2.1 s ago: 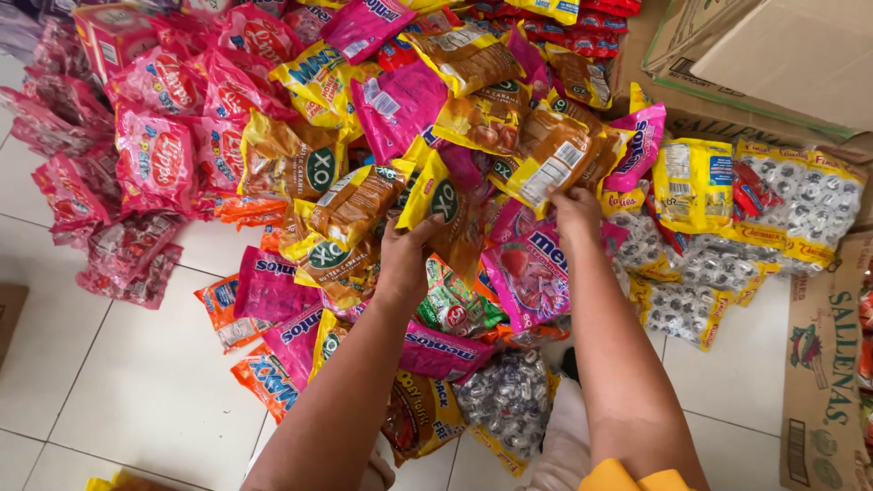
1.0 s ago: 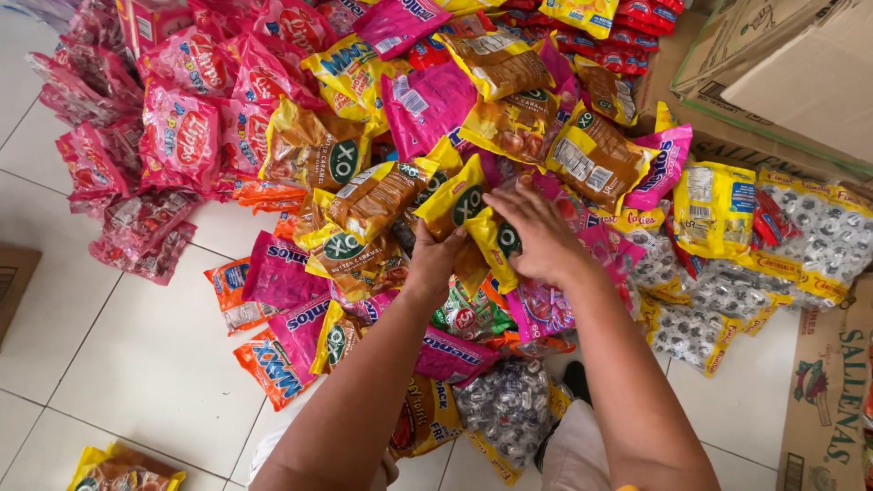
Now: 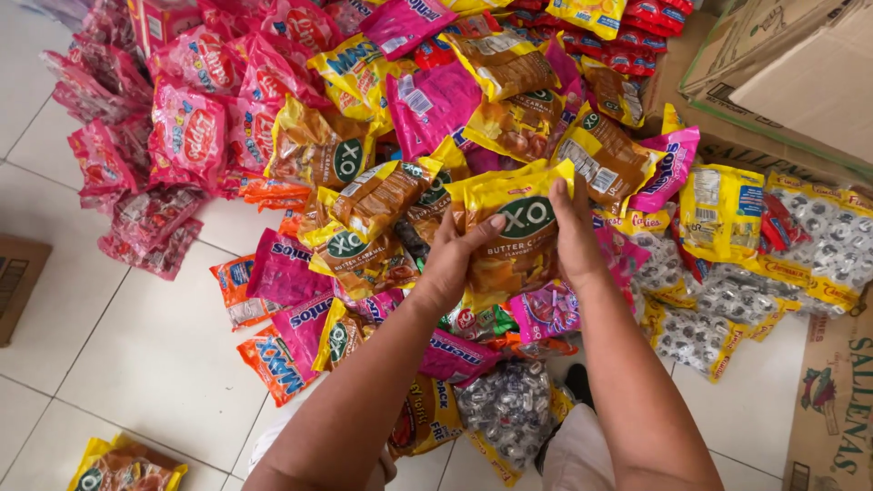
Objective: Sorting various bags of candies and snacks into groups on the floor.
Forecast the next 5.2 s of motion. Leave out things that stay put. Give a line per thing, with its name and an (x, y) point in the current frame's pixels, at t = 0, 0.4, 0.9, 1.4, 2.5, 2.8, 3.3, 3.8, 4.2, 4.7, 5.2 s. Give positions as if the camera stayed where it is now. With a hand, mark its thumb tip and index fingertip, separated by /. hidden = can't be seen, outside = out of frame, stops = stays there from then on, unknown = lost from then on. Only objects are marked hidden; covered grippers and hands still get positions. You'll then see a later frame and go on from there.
yellow and brown X.O. caramel candy bag: (516, 236) (506, 238) (459, 222) (405, 209) outside outside outside (168, 488) stops
yellow and brown X.O. caramel candy bag: (344, 337) (344, 337) (344, 337) (344, 337) (344, 337) (344, 337) (344, 337) (344, 337) (344, 337) (344, 337) (441, 366)
left hand: (495, 218)/(483, 194) (487, 208)/(470, 199) (426, 194)/(420, 185) (367, 186)/(339, 173) outside outside outside (226, 480)/(203, 462) (299, 396)/(299, 384) (524, 303)/(529, 288) (485, 321)/(485, 304)
right hand: (552, 189)/(550, 168) (542, 184)/(550, 173) (477, 228)/(477, 199) (411, 224)/(421, 181) outside/(144, 456) outside/(145, 472) outside/(182, 490) (233, 476)/(224, 442) (314, 390)/(291, 371) (458, 347)/(466, 327) (439, 360)/(446, 350)

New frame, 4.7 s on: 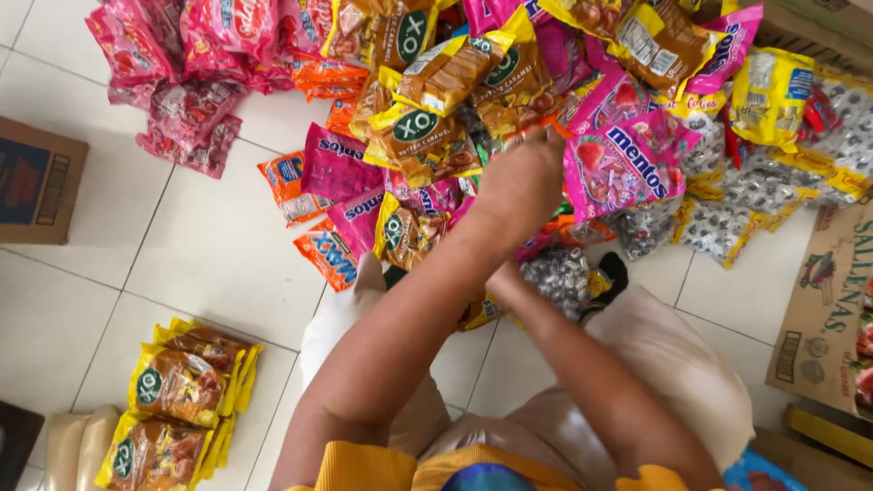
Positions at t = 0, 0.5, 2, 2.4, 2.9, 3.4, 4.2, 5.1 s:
yellow and brown X.O. caramel candy bag: (409, 233) (439, 272) (651, 152) (635, 163) (624, 210) (633, 184) (380, 6) (623, 99)
yellow and brown X.O. caramel candy bag: (450, 72) (450, 72) (450, 72) (450, 72) (450, 72) (450, 72) hidden (616, 181)
left hand: (542, 180)/(546, 165) (494, 210)/(493, 194) (534, 141)/(531, 153) (588, 181)/(590, 154) (607, 212)/(603, 172) (606, 196)/(600, 152) (378, 47)/(351, 16) (567, 144)/(558, 97)
right hand: (460, 247)/(466, 228) (435, 268)/(442, 258) (680, 184)/(685, 166) (738, 228)/(697, 151) (661, 206)/(657, 176) (526, 275)/(524, 269) (463, 75)/(476, 64) (585, 203)/(642, 167)

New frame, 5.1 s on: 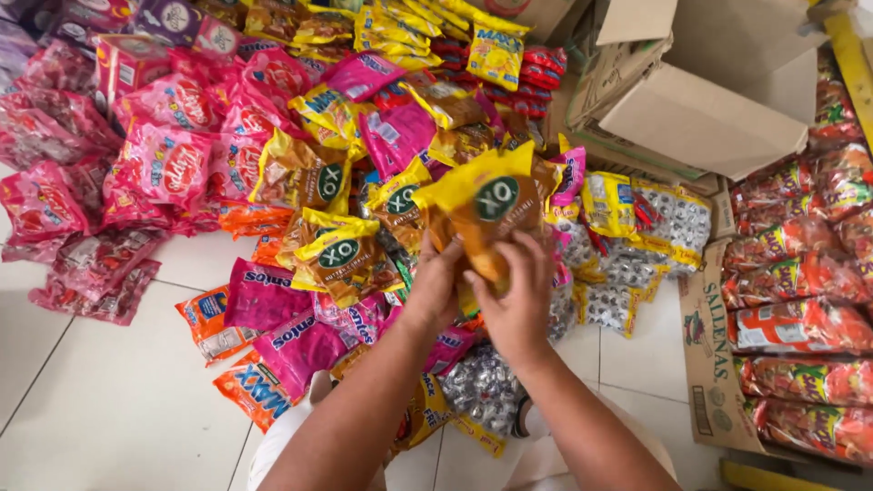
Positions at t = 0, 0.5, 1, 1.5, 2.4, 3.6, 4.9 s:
yellow and brown X.O. caramel candy bag: (484, 248) (506, 247) (490, 260) (466, 255) (137, 461) outside outside
left hand: (461, 235)/(452, 207) (453, 229)/(476, 218) (492, 243)/(471, 223) (469, 246)/(440, 223) outside outside (403, 216)/(400, 203)
right hand: (477, 270)/(504, 242) (558, 241)/(552, 220) (535, 247)/(521, 251) (498, 270)/(492, 253) (180, 484)/(150, 429) outside (427, 264)/(423, 252)

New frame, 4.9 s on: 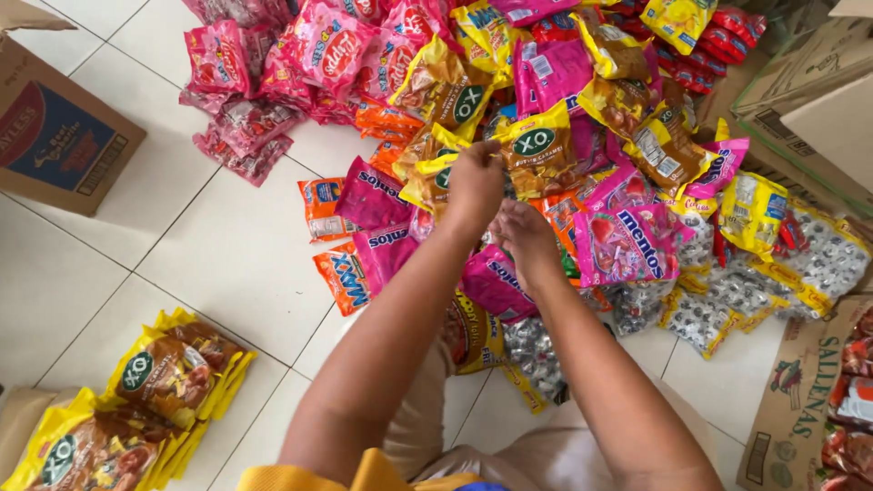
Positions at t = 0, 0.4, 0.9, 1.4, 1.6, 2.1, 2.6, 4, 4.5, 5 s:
yellow and brown X.O. caramel candy bag: (443, 184) (443, 184) (479, 198) (508, 211) (518, 204) (503, 218) (468, 184) hidden hidden hidden
yellow and brown X.O. caramel candy bag: (540, 154) (540, 154) (540, 154) (540, 154) (540, 154) (540, 154) (525, 171) (605, 234) (576, 199) (418, 171)
left hand: (492, 160)/(492, 147) (428, 177)/(416, 168) (475, 173)/(444, 157) (517, 167)/(505, 165) (516, 177)/(515, 167) (519, 198)/(504, 174) (474, 173)/(451, 163) (613, 204)/(580, 183) (587, 177)/(541, 161) (410, 165)/(373, 118)
right hand: (499, 218)/(498, 205) (471, 208)/(484, 193) (506, 205)/(515, 187) (533, 204)/(525, 187) (540, 202)/(535, 180) (535, 195)/(526, 185) (531, 178)/(551, 165) (653, 217)/(627, 201) (595, 230)/(570, 193) (408, 215)/(417, 167)

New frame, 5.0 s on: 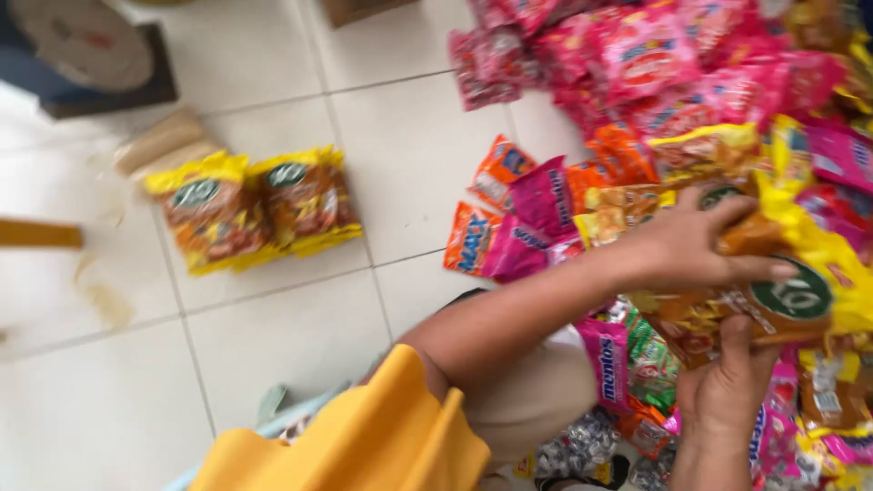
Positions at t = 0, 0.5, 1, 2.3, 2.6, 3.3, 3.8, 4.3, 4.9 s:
yellow and brown X.O. caramel candy bag: (757, 286) (442, 236) (344, 204) (309, 198) stops
yellow and brown X.O. caramel candy bag: outside outside outside outside outside outside (872, 324) (866, 365) (851, 367)
left hand: (772, 282)/(740, 200) (397, 244)/(394, 197) (319, 206)/(273, 179) (412, 230)/(411, 205) (528, 230)/(536, 215) (818, 303)/(805, 303) (783, 316)/(800, 304) (830, 362)/(823, 346) (825, 332)/(816, 346)
right hand: (735, 322)/(759, 281) (446, 250)/(457, 213) (363, 224)/(373, 175) (426, 234)/(436, 198) (537, 230)/(541, 211) (786, 347)/(815, 343) (827, 357)/(860, 336) outside/(872, 388) (824, 387)/outside

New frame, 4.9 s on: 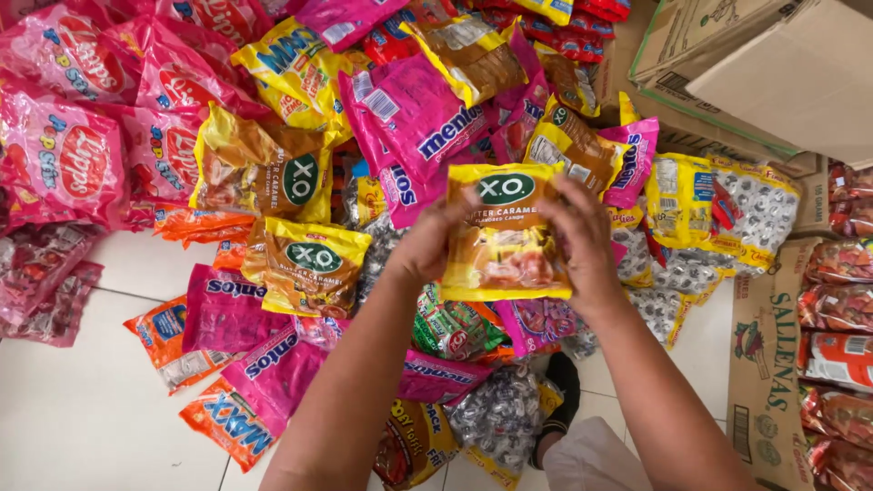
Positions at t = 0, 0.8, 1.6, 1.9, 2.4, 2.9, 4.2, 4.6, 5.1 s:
yellow and brown X.O. caramel candy bag: (505, 232) (546, 232) (470, 236) (470, 236) (479, 218) (476, 289) outside hidden hidden
yellow and brown X.O. caramel candy bag: (573, 150) (573, 150) (558, 163) (562, 222) (533, 265) (559, 288) outside outside outside
left hand: (471, 193)/(490, 195) (438, 180)/(494, 204) (464, 232)/(462, 224) (469, 230)/(466, 220) (479, 232)/(476, 212) (480, 259)/(503, 233) outside outside outside
right hand: (520, 258)/(540, 218) (562, 233)/(569, 214) (563, 204)/(572, 180) (610, 234)/(601, 229) (546, 278)/(558, 244) (566, 303)/(597, 254) outside outside outside

